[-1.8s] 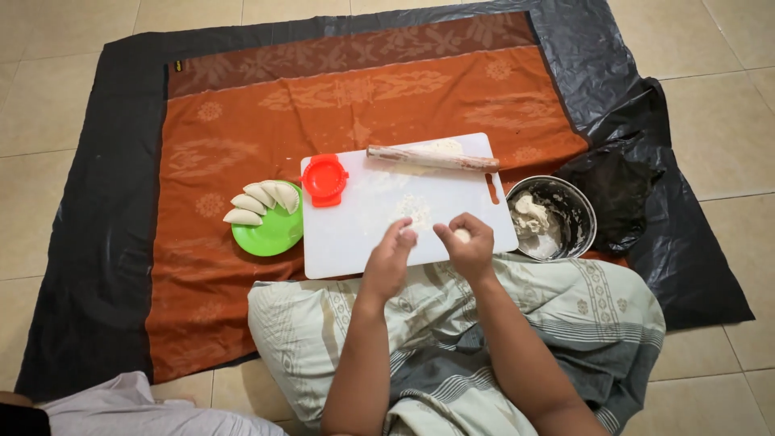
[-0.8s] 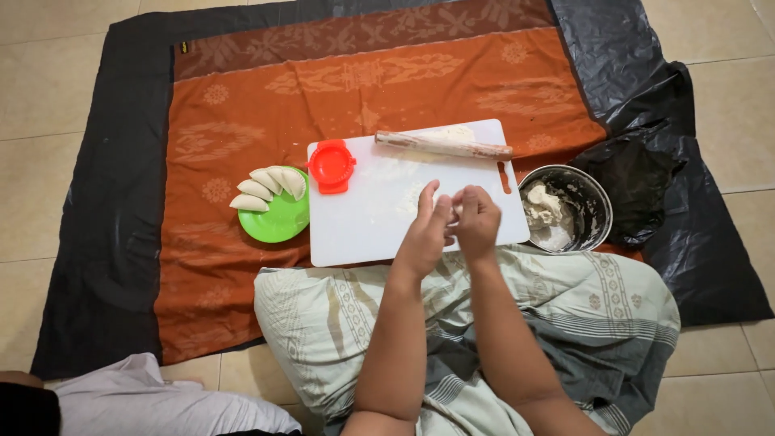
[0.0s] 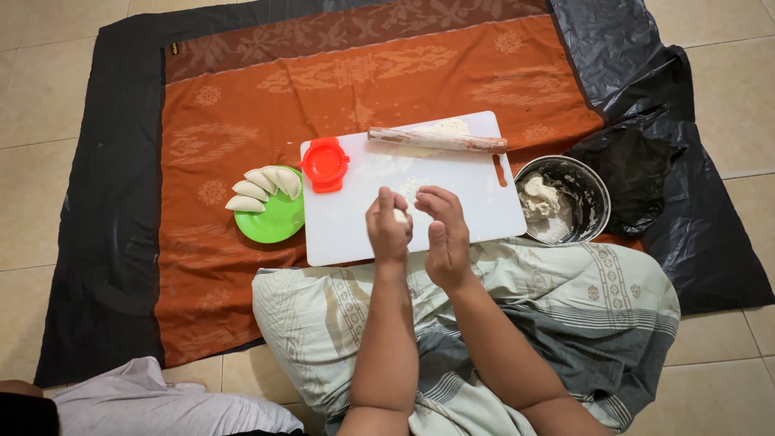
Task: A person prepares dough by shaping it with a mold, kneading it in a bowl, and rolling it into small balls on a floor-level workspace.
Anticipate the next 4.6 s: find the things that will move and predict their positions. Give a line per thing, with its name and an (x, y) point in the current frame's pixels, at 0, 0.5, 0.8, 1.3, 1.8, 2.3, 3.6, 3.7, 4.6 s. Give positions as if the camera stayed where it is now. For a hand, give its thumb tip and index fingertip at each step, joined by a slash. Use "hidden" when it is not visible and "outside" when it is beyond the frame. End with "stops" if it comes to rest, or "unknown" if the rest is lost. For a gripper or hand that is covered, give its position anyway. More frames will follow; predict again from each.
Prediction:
small white dough ball: (398, 217) (469, 216) (387, 211) (450, 222) (401, 200) (418, 215) (462, 224) (468, 224) (435, 224)
left hand: (379, 189)/(405, 208) (440, 195)/(441, 188) (376, 190)/(395, 199) (419, 184)/(423, 178) (423, 197)/(407, 178) (408, 190)/(409, 191) (433, 198)/(431, 197) (425, 195)/(430, 195) (420, 188)/(413, 181)
right hand: (440, 222)/(415, 194) (485, 186)/(466, 199) (451, 209)/(416, 186) (456, 197)/(432, 203) (473, 200)/(444, 180) (434, 223)/(408, 190) (443, 209)/(442, 217) (446, 207)/(462, 217) (440, 218)/(416, 207)

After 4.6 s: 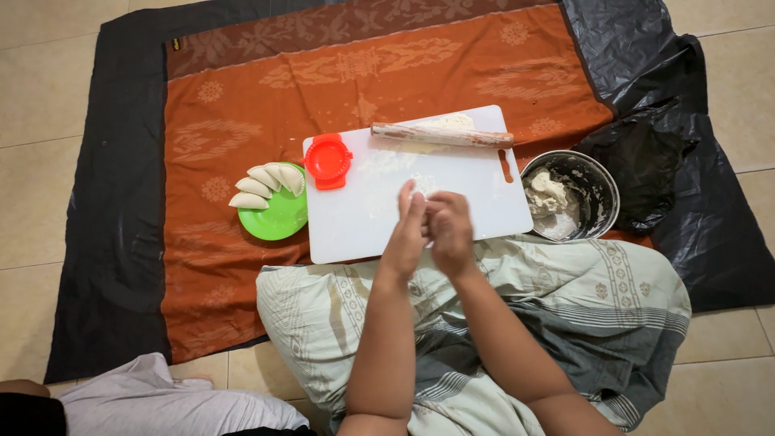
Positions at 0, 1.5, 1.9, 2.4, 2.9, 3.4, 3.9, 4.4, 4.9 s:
small white dough ball: (438, 222) (456, 218) (383, 226) (477, 224) (381, 219) (468, 222) (459, 222) (401, 230) (479, 223)
left hand: (422, 185)/(415, 177) (454, 209)/(440, 191) (391, 197)/(401, 231) (445, 206)/(437, 201) (386, 191)/(398, 218) (431, 198)/(425, 181) (452, 208)/(440, 187) (375, 202)/(399, 209) (433, 205)/(441, 199)
right hand: (443, 215)/(419, 204) (480, 190)/(462, 194) (450, 220)/(420, 210) (470, 201)/(462, 230) (446, 215)/(420, 202) (466, 202)/(448, 205) (489, 190)/(468, 190) (430, 238)/(414, 213) (473, 203)/(467, 212)

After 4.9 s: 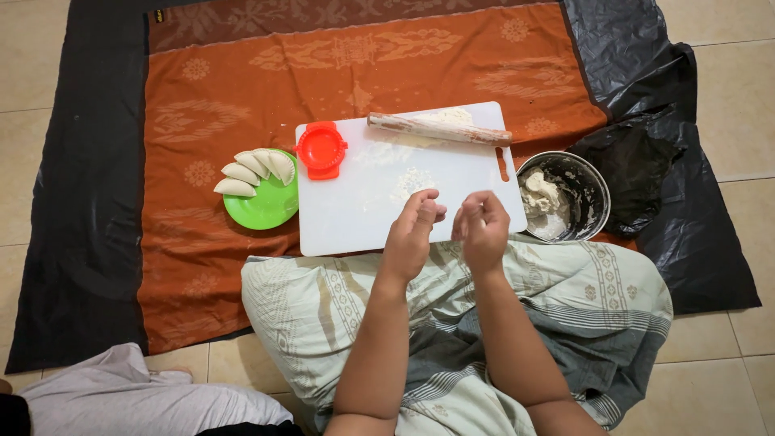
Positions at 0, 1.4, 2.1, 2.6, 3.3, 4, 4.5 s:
small white dough ball: (476, 219) (399, 209) (461, 229) (481, 225) (394, 232) (399, 226) (414, 225)
left hand: (433, 200)/(439, 194) (402, 196)/(408, 182) (431, 204)/(436, 192) (439, 214)/(439, 205) (391, 202)/(405, 225) (399, 203)/(403, 212) (397, 196)/(406, 202)
right hand: (471, 200)/(464, 208) (464, 204)/(438, 172) (466, 211)/(449, 213) (467, 204)/(471, 207) (445, 215)/(424, 208) (502, 199)/(512, 197) (447, 221)/(430, 199)

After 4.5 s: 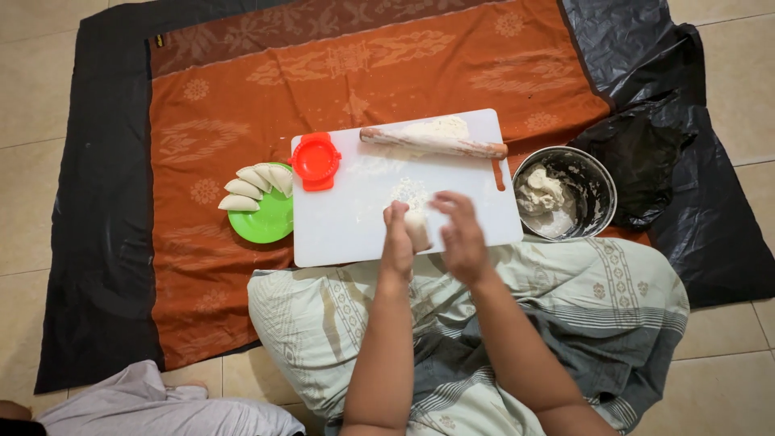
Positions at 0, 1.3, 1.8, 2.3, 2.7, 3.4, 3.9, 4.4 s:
small white dough ball: (414, 229) (446, 218) (399, 231) (480, 230) (398, 227) (470, 229) (393, 223) (425, 236)
left hand: (395, 201)/(406, 205) (432, 212)/(431, 199) (390, 205)/(406, 218) (447, 220)/(452, 217) (396, 205)/(400, 196) (433, 209)/(442, 200) (402, 211)/(398, 204) (415, 206)/(424, 210)
right hand: (444, 224)/(427, 203) (475, 200)/(462, 188) (442, 223)/(418, 208) (458, 211)/(473, 217) (456, 236)/(421, 194) (459, 204)/(452, 221) (442, 233)/(426, 192) (448, 233)/(420, 211)

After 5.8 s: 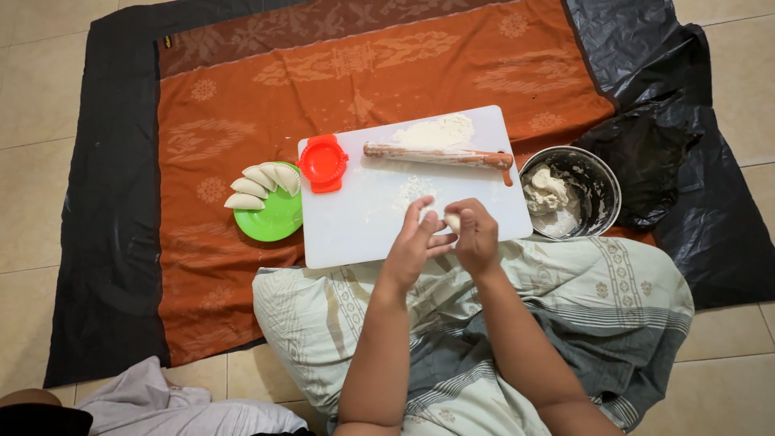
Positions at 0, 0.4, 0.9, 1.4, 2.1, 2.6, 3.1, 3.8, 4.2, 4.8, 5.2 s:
small white dough ball: (453, 223) (460, 232) (419, 218) (413, 226) (395, 232) (432, 240) (433, 229) (454, 242) (462, 237) (375, 238) (463, 233)
left hand: (431, 208)/(431, 197) (418, 211)/(416, 201) (425, 207)/(417, 193) (406, 197)/(408, 197) (383, 204)/(393, 213) (401, 204)/(423, 204) (437, 218)/(443, 204) (402, 205)/(415, 199) (437, 214)/(437, 203) (379, 213)/(394, 236) (419, 214)/(440, 208)
right hand: (471, 210)/(445, 212) (475, 204)/(455, 225) (466, 223)/(428, 194) (438, 241)/(413, 220) (423, 230)/(411, 206) (429, 231)/(418, 224) (460, 211)/(446, 202) (456, 229)/(440, 235) (498, 204)/(472, 204) (454, 224)/(430, 207) (462, 214)/(448, 222)

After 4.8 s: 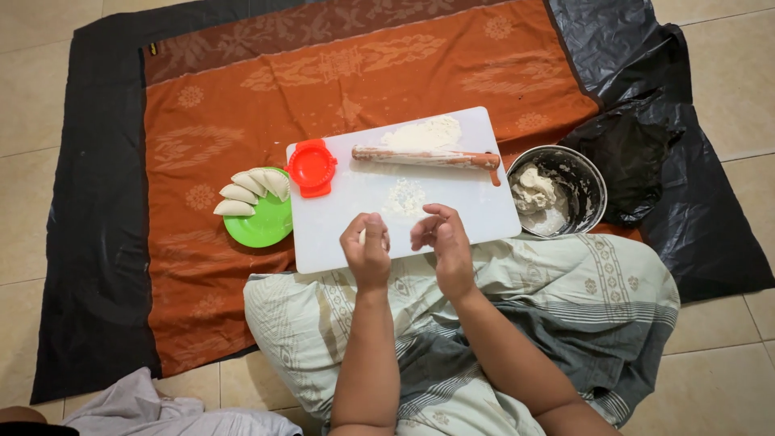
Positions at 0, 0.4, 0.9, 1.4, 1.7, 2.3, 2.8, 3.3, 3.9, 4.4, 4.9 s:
small white dough ball: (368, 237) (457, 232) (480, 221) (486, 221) (457, 227) (415, 235) (462, 248) (392, 230) (424, 215) (461, 203) (396, 222)
left hand: (373, 212)/(388, 235) (413, 214)/(434, 207) (384, 229)/(395, 235) (377, 222)/(391, 231) (387, 221)/(399, 216) (400, 203)/(424, 220) (420, 223)/(424, 205) (389, 206)/(400, 200) (398, 180)/(398, 176) (433, 186)/(432, 177) (383, 187)/(399, 214)
right hand: (447, 224)/(424, 207) (456, 214)/(442, 222) (462, 207)/(471, 207) (470, 206)/(472, 210) (472, 208)/(460, 196) (439, 254)/(434, 207) (435, 238)/(449, 245) (439, 233)/(420, 199) (431, 200)/(406, 201) (472, 176)/(475, 176) (433, 220)/(414, 194)

